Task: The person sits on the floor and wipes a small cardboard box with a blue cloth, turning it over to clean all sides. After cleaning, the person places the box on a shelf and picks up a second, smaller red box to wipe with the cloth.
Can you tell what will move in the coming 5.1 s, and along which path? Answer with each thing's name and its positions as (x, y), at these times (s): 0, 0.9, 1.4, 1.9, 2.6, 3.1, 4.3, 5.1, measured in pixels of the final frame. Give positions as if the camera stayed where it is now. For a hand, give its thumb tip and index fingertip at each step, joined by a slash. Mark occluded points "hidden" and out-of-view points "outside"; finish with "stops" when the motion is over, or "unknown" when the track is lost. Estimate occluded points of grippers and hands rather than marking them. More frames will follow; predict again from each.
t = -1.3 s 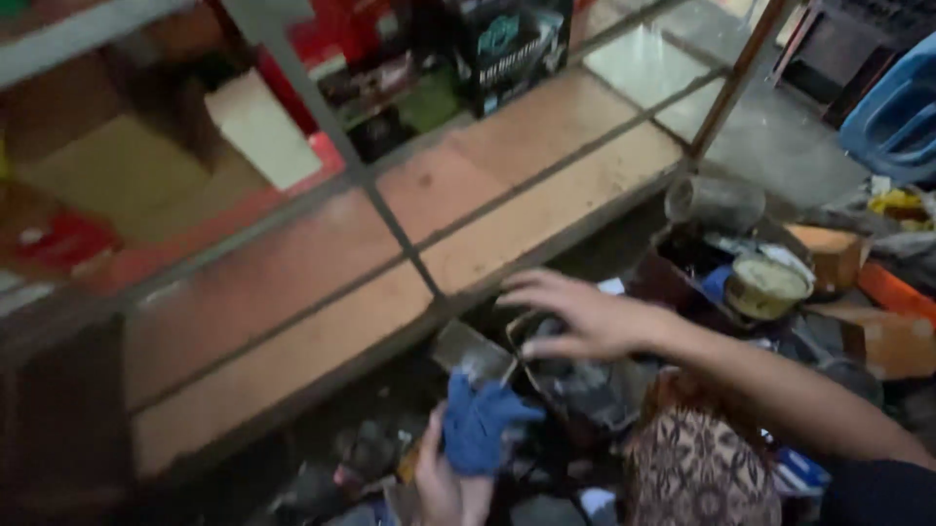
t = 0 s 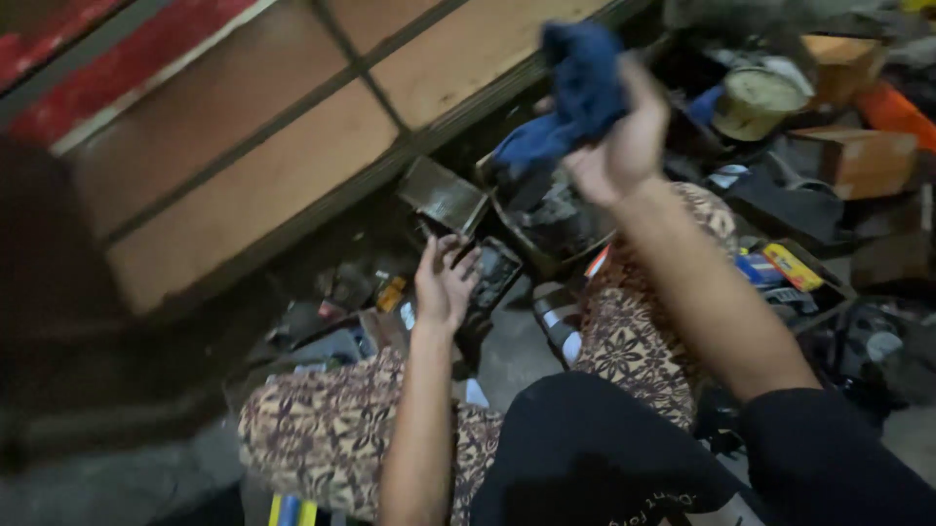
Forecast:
blue cloth: (573, 91) (437, 212) (416, 236) (410, 234) (428, 237) (428, 236) (440, 226) (397, 254)
small red and white cardboard box: hidden (801, 284) (801, 284) (801, 284) hidden hidden (777, 97) (370, 192)
left hand: (428, 240)/(452, 240) (438, 257)/(436, 212) (423, 240)/(433, 219) (409, 230)/(428, 217) (430, 238)/(438, 222) (429, 237)/(442, 225) (476, 245)/(397, 207) (393, 234)/(374, 183)
right hand: (627, 56)/(568, 52) (469, 258)/(445, 212) (533, 286)/(531, 215) (774, 272)/(788, 240) (701, 280)/(706, 267) (711, 275)/(709, 260) (787, 127)/(800, 73) (430, 177)/(408, 144)

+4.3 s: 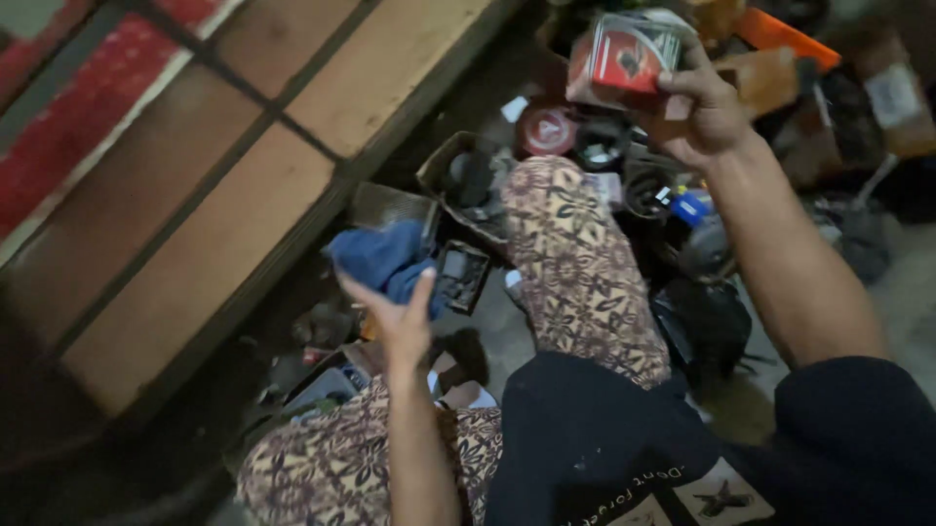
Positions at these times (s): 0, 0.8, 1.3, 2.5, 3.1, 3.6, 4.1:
blue cloth: (385, 263) (351, 301) (354, 281) (362, 287) (347, 246) (345, 254) (370, 221)
small red and white cardboard box: (626, 63) (293, 251) (275, 257) (299, 291) (315, 291) (332, 278) (309, 277)
left hand: (423, 271)/(340, 257) (339, 283)/(314, 241) (325, 274)/(317, 238) (265, 303)/(301, 237) (278, 291)/(310, 237) (314, 274)/(311, 236) (291, 274)/(288, 238)
right hand: (663, 84)/(658, 34) (350, 222)/(327, 197) (355, 326)/(314, 225) (373, 315)/(330, 261) (343, 264)/(330, 222) (344, 281)/(336, 221) (365, 239)/(356, 199)

